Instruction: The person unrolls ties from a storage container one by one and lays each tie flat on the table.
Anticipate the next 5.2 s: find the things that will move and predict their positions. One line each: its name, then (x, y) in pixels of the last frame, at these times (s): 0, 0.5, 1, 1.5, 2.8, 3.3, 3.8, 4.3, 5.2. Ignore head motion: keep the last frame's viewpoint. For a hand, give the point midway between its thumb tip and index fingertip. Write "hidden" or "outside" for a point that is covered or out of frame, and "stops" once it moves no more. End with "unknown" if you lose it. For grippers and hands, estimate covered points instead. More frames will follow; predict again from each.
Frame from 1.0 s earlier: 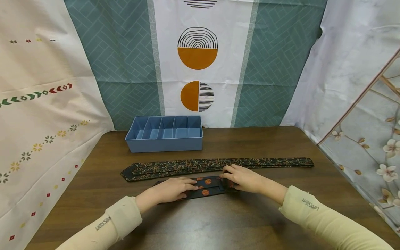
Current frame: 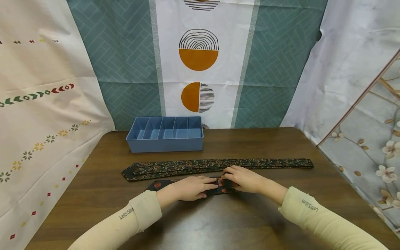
navy tie with orange flowers: (211, 189) (216, 189) (216, 188) (214, 188) (205, 186) (203, 186) (202, 186) (175, 183) (178, 184)
left hand: (211, 192) (215, 194) (214, 194) (210, 194) (198, 193) (194, 193) (196, 192) (209, 191) (211, 194)
right hand: (225, 184) (228, 184) (229, 184) (228, 184) (228, 183) (229, 182) (230, 182) (230, 183) (234, 183)

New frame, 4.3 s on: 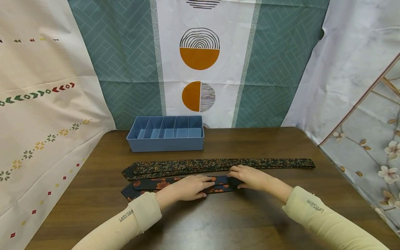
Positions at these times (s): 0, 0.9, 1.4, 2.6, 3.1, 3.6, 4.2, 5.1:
navy tie with orange flowers: (175, 183) (178, 184) (179, 184) (186, 184) (186, 184) (186, 183) (186, 182) (191, 181)
left hand: (209, 190) (212, 194) (212, 192) (221, 193) (218, 192) (218, 192) (218, 192) (239, 186)
right hand: (231, 183) (235, 183) (236, 182) (244, 179) (246, 179) (249, 180) stops

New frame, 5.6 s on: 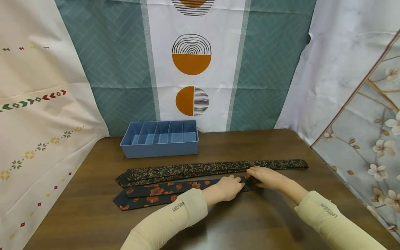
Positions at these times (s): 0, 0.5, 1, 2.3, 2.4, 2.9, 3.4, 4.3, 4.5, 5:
navy tie with orange flowers: (189, 186) (190, 186) (192, 187) (194, 188) (194, 188) (196, 188) (198, 188) (200, 188) stops
left hand: (241, 190) (242, 190) (242, 190) (257, 189) stops
right hand: (250, 183) (254, 182) (257, 180) (263, 178) (264, 179) (266, 178) (269, 180) (275, 179) stops

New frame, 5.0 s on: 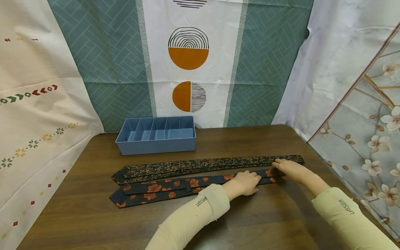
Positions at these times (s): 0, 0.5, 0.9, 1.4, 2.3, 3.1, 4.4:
navy tie with orange flowers: (199, 184) (200, 184) (202, 183) (203, 183) (204, 183) (206, 183) (208, 184)
right hand: (275, 175) (278, 175) (281, 173) (283, 174) (285, 172) (295, 172) (298, 168)

